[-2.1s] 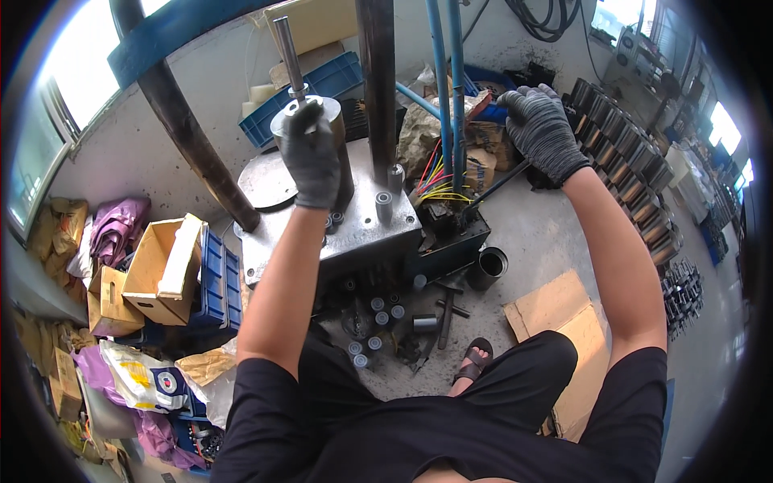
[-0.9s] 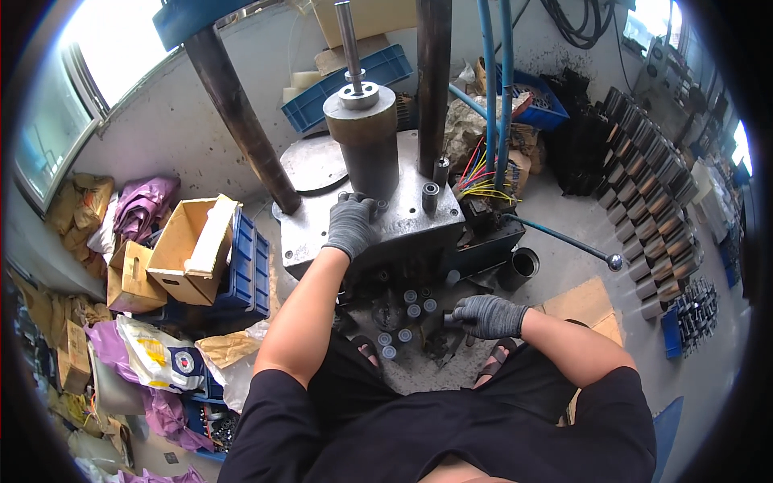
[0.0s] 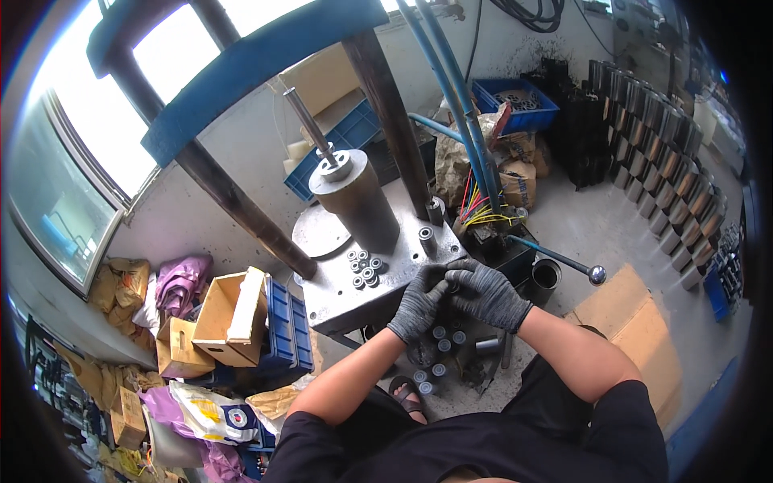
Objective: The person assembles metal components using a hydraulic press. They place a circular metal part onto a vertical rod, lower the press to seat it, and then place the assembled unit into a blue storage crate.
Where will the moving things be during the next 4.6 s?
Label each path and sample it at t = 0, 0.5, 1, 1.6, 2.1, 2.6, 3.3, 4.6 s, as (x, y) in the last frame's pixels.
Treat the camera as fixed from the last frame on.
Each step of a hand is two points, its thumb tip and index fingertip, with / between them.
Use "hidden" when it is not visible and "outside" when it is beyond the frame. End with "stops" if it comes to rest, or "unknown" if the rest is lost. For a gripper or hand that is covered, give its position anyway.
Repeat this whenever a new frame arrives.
blue lever with ball knob: (553, 255) (553, 255) (553, 255) (553, 255) (552, 253) (529, 199) (532, 215) (545, 264)
steel shaft with round disc: (336, 165) (336, 165) (341, 163) (315, 154) (330, 148) (327, 146) (339, 135) (345, 134)
long steel sleeve tube: (307, 120) (307, 120) (308, 123) (245, 152) (267, 133) (267, 122) (299, 87) (304, 84)
small ball bearing: (448, 280) (461, 279) (431, 254) (350, 167) stops
left hand: (448, 282)/(446, 268) (376, 202)/(369, 188) (342, 148)/(331, 147) (299, 141)/(288, 145) (319, 131)/(309, 135) (314, 130)/(306, 135) (330, 102)/(329, 114) (333, 103)/(333, 115)
right hand: (455, 300)/(449, 276) (464, 292)/(465, 278) (436, 264)/(433, 252) (372, 191)/(371, 183) (572, 274)/(571, 261) (501, 148)/(518, 141) (539, 178)/(542, 172) (568, 316)/(572, 306)

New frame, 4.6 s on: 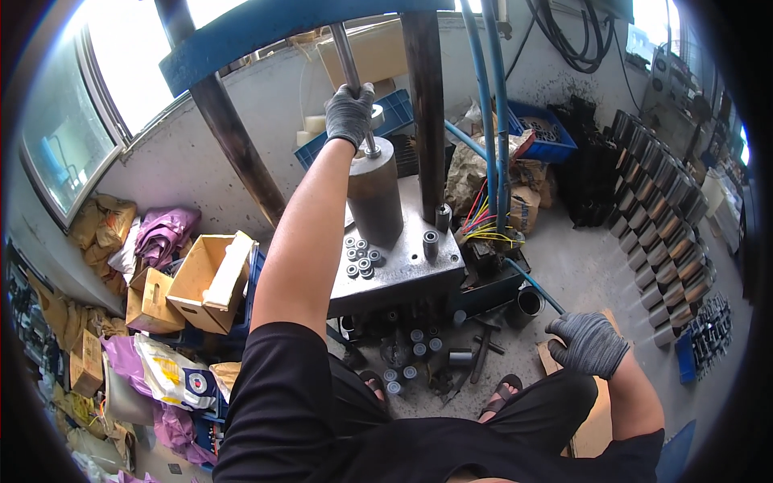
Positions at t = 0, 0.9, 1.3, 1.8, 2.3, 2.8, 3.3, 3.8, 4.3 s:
blue lever with ball knob: (541, 292) (546, 234) (541, 301) (539, 294) (538, 292) (541, 294) (541, 291) (540, 279) (540, 222)
right hand: (553, 345)/(558, 336) (553, 177)/(552, 158) (546, 362)/(554, 354) (548, 347)/(554, 338) (551, 344)/(555, 340) (552, 349)/(556, 343) (552, 340)/(555, 336) (562, 297)/(562, 284) (542, 155)/(543, 146)

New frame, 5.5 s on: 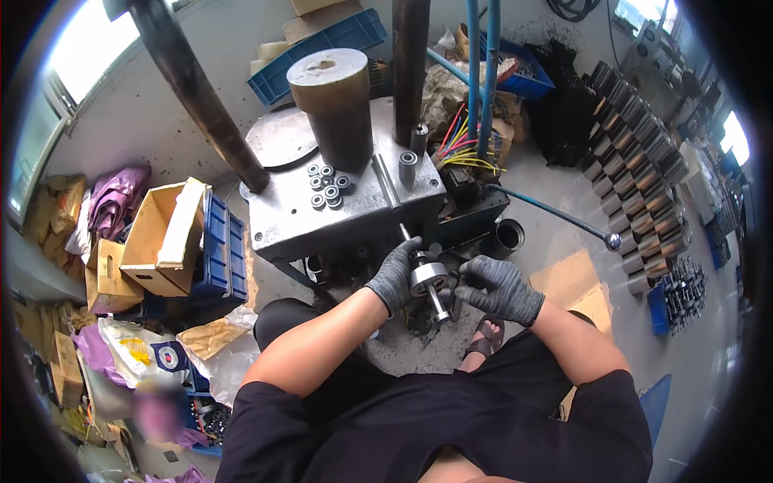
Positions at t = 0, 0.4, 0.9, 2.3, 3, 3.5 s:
steel shaft with round disc: (426, 278) (443, 267) (464, 283) (512, 254) (611, 403) (555, 441)
small ball bearing: (442, 318) (468, 288) (475, 275) hidden hidden hidden
left hand: (418, 232)/(432, 248) (417, 238)/(441, 254) (466, 236)/(473, 237) (431, 290)/(450, 278) (424, 301)/(436, 299) (416, 310)/(422, 307)
right hand: (461, 295)/(464, 272) (455, 291)/(458, 272) (459, 286)/(469, 266) (521, 252)/(526, 239) (624, 392)/(632, 384) (553, 455)/(557, 445)

